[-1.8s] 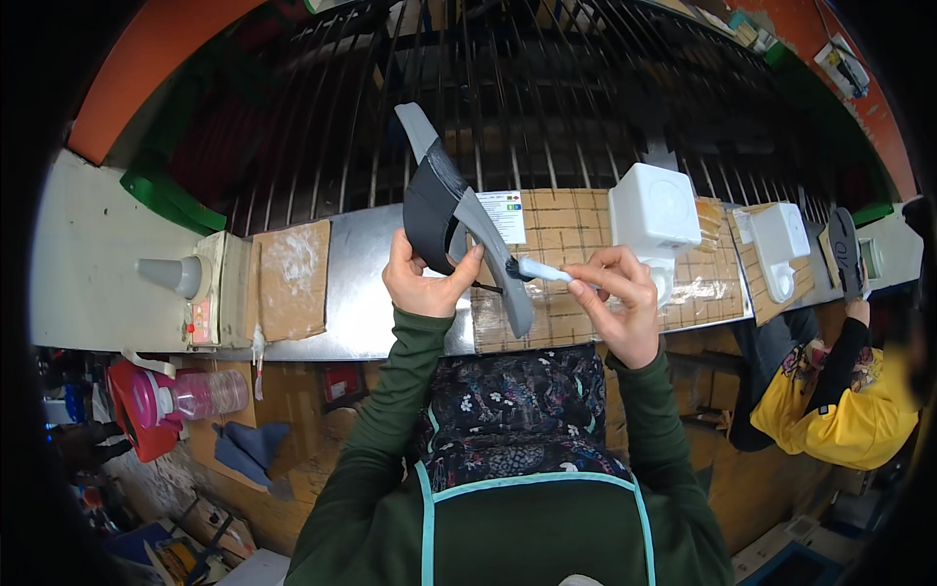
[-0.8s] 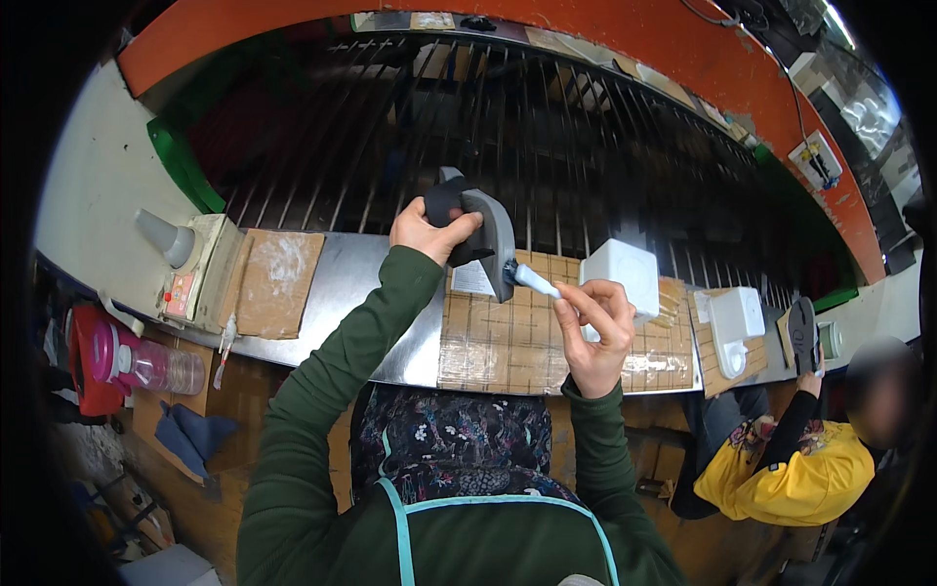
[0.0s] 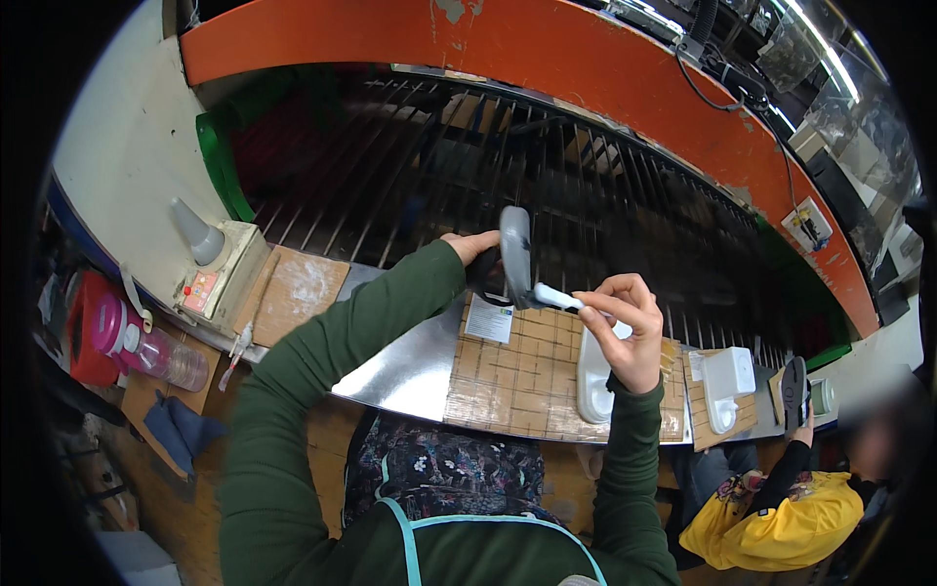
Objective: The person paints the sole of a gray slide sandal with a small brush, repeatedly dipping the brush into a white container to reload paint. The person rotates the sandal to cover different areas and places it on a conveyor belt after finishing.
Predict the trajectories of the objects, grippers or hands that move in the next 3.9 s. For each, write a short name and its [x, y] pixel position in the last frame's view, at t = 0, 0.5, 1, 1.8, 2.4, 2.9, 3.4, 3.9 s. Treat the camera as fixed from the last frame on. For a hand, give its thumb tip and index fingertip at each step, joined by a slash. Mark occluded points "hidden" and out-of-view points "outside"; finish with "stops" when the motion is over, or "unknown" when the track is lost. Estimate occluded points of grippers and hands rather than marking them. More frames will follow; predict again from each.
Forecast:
gray sandal with black strap, marked 8: [511, 259] [482, 270] [465, 280] [444, 303] [378, 191] [387, 197] [381, 181] [397, 189]
small white brush with dark bristles: [558, 297] [512, 325] [459, 373] [493, 328] [561, 374] [558, 377] [564, 378] [568, 374]
left hand: [500, 236]/[501, 252] [458, 288]/[474, 263] [429, 322]/[437, 289] [400, 329]/[425, 314] [368, 191]/[382, 185] [390, 186]/[400, 183] stops
right hand: [579, 313]/[579, 295] [524, 341]/[531, 322] [483, 387]/[489, 367] [510, 347]/[517, 329] [557, 383]/[549, 375] [557, 384]/[546, 376] [561, 383]/[553, 377] [566, 380]/[560, 373]

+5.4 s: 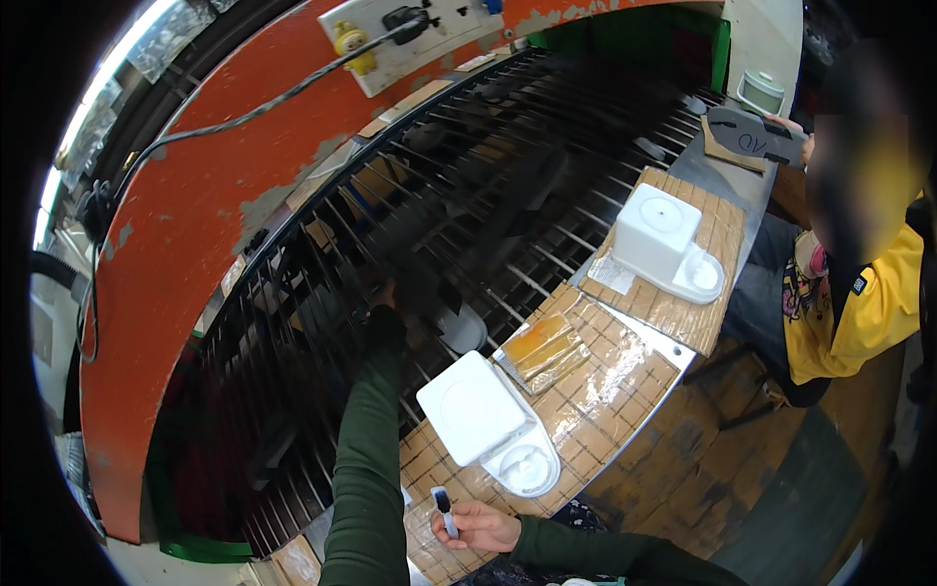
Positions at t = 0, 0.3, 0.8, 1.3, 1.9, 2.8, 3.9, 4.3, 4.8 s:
gray sandal with black strap, unmarked sole: [438, 303] [435, 301] [323, 538] [409, 564] [402, 558] [399, 547] [393, 548] [392, 555] [400, 555]
small white brush with dark bristles: [447, 514] [443, 512] [502, 542] [580, 470] [557, 452] [581, 455] [366, 502] [355, 489] [377, 493]
left hand: [392, 275]/[393, 283] [372, 252]/[370, 256] [343, 526]/[340, 526] [424, 570]/[383, 544] outside/[420, 558] [372, 563]/[393, 521] outside/[395, 554] outside/[396, 564] outside/[401, 555]
right hand: [456, 518]/[432, 527] [453, 518]/[427, 526] [505, 547]/[487, 553] [593, 479]/[593, 470] [573, 458]/[573, 454] [585, 456]/[585, 461] [386, 514]/[375, 500] [375, 496]/[362, 482] [395, 499]/[383, 486]

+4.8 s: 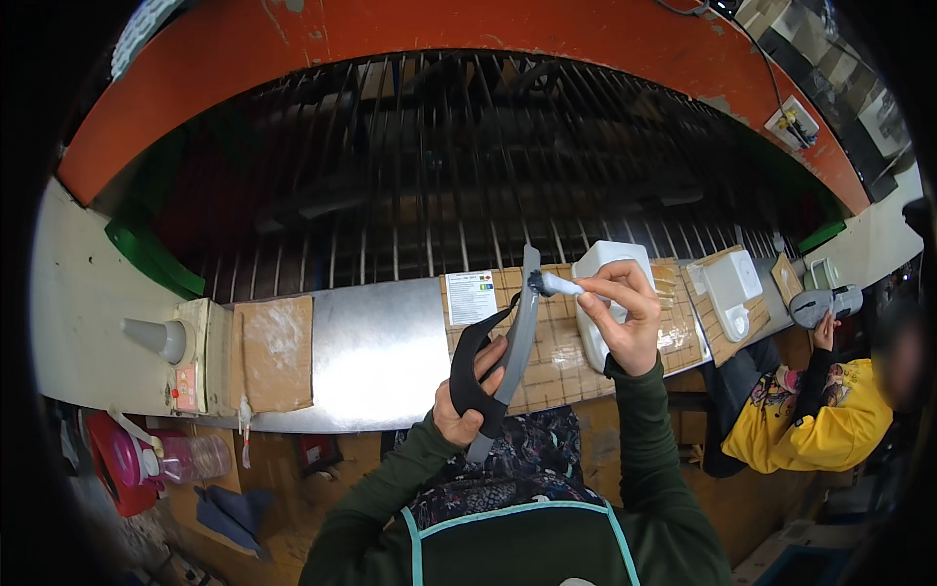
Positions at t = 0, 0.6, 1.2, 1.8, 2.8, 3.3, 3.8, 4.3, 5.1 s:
gray sandal with black strap, unmarked sole: [505, 359] [504, 356] [496, 357] [492, 349] [498, 340] [477, 332] [480, 328] [490, 334] [486, 327]
small white brush with dark bristles: [562, 284] [561, 291] [553, 297] [539, 313] [539, 272] [522, 327] [518, 359] [532, 319] [523, 343]
left hand: [474, 414]/[504, 360] [480, 397]/[503, 346] [471, 373]/[493, 336] [461, 353]/[483, 321] [423, 327]/[489, 295] [405, 316]/[480, 297] [434, 327]/[461, 287] [449, 335]/[475, 296] [449, 323]/[476, 285]
right hand: [579, 297]/[579, 281] [577, 303]/[581, 285] [571, 309]/[573, 291] [559, 322]/[560, 303] [550, 298]/[551, 281] [545, 337]/[544, 322] [532, 373]/[533, 357] [549, 338]/[554, 318] [545, 354]/[543, 335]

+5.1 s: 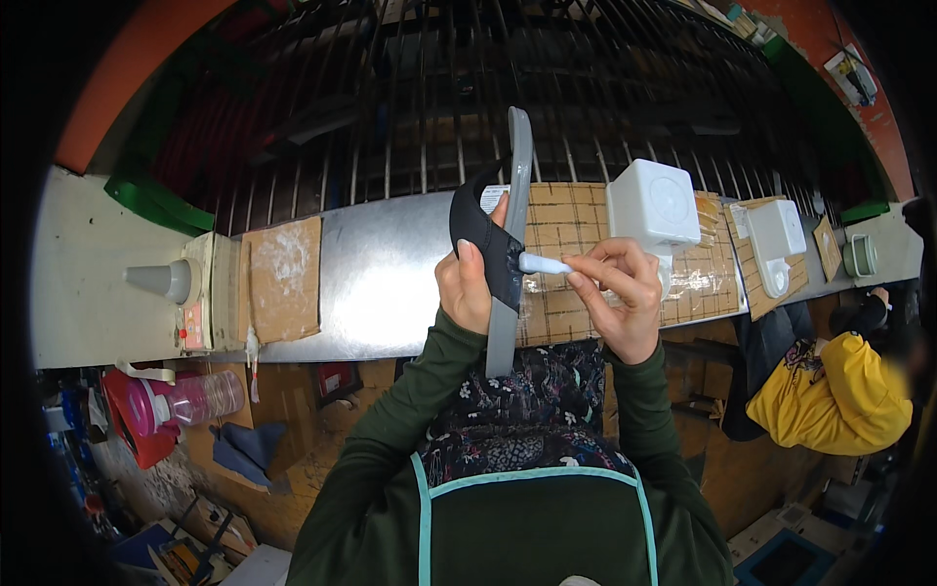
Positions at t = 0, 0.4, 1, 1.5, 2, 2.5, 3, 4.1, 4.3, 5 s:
gray sandal with black strap, unmarked sole: [502, 245] [501, 234] [502, 227] [511, 239] [483, 229] [486, 230] [489, 227] [505, 213] [504, 208] [489, 175]
small white brush with dark bristles: [545, 265] [545, 272] [539, 285] [534, 303] [564, 297] [565, 297] [561, 274] [572, 276] [573, 277] [576, 262]
left hand: [458, 238]/[494, 198] [454, 226]/[496, 188] [455, 212]/[498, 175] [427, 222]/[512, 207] [512, 310]/[484, 211] [520, 327]/[468, 191] [520, 332]/[482, 194] [525, 320]/[500, 173] [523, 312]/[496, 161] [522, 262]/[468, 118]
right hand: [569, 280]/[569, 259] [568, 285]/[568, 264] [567, 293]/[564, 274] [559, 298]/[552, 277] [579, 313]/[569, 296] [588, 310]/[585, 291] [590, 295]/[590, 274] [599, 294]/[600, 272] [601, 294]/[601, 272] [603, 281]/[605, 259]

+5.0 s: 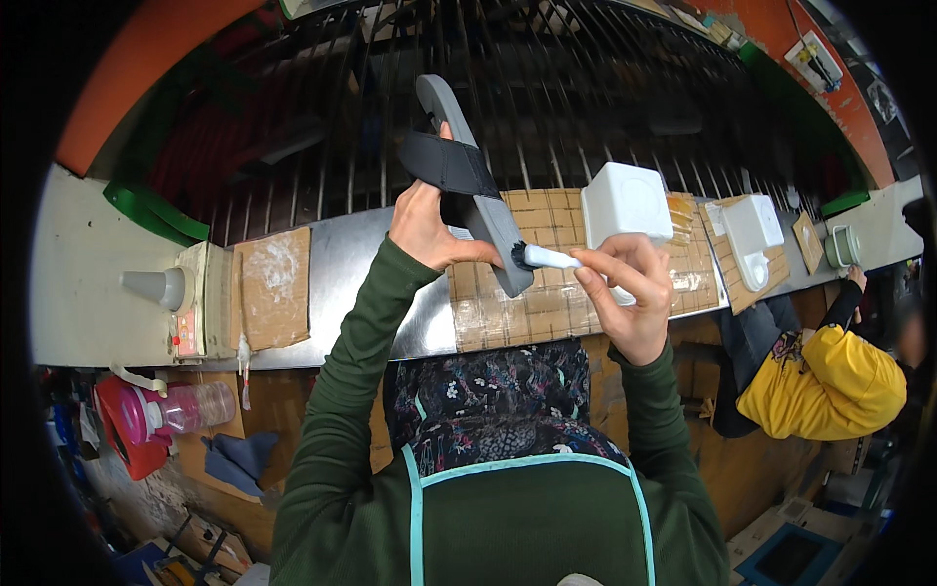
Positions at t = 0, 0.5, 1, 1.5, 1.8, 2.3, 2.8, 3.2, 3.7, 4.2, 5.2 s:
gray sandal with black strap, unmarked sole: [467, 182] [469, 183] [470, 193] [489, 219] [503, 245] [514, 267] [517, 269] [518, 276] [530, 284] [530, 287] [473, 286]
small white brush with dark bristles: [550, 258] [539, 226] [516, 194] [494, 186] [487, 187] [492, 199] [504, 215] [521, 233] [516, 208] [530, 237] [655, 290]
left hand: [501, 262]/[447, 129] [491, 217]/[443, 141] [453, 184]/[473, 172] [449, 191]/[497, 197] [444, 192]/[513, 204] [448, 197]/[520, 212] [441, 195]/[520, 210] [446, 198]/[529, 223] [462, 206]/[540, 235] [466, 212]/[538, 242] [394, 236]/[436, 222]
right hand: [578, 275]/[578, 253] [565, 244]/[565, 219] [551, 210]/[546, 181] [535, 196]/[524, 166] [528, 189]/[517, 165] [534, 194]/[518, 175] [545, 211]/[530, 193] [553, 222]/[542, 202] [556, 205]/[540, 185] [563, 235]/[553, 216] [623, 314]/[611, 290]

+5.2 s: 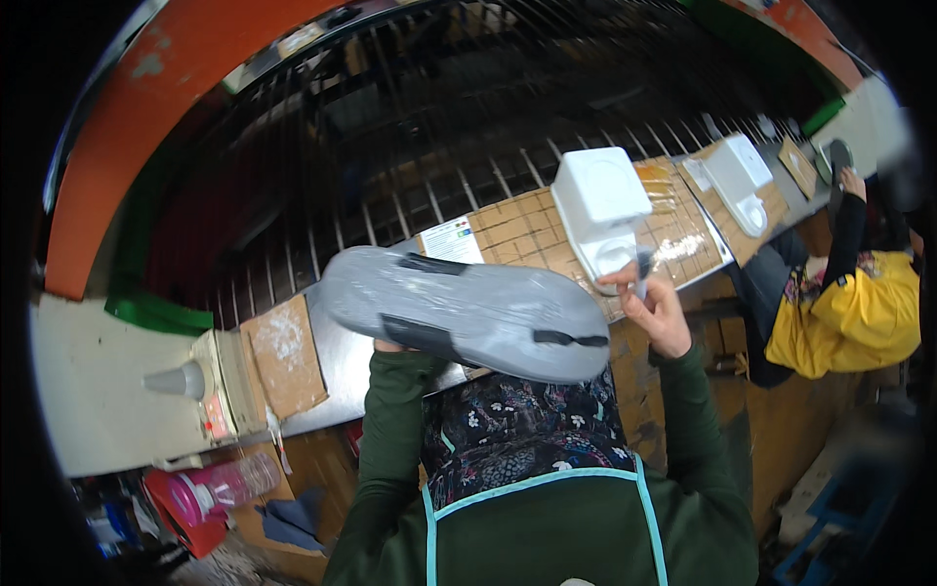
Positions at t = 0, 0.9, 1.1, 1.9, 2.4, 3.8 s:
gray sandal with black strap, unmarked sole: [466, 314] [416, 288] [415, 303] [464, 288] [489, 283] [497, 288]
small white brush with dark bristles: [643, 274] [636, 284] [639, 275] [628, 292] [534, 281] [532, 245]
left hand: [377, 286]/[415, 261] [371, 300]/[389, 267] [369, 310]/[393, 286] [439, 307]/[434, 282] [489, 310]/[473, 281] [491, 328]/[479, 300]
right hand: [615, 307]/[599, 285] [639, 303]/[641, 297] [654, 287]/[657, 285] [635, 290]/[630, 299] [555, 301]/[555, 285] [563, 253]/[565, 234]

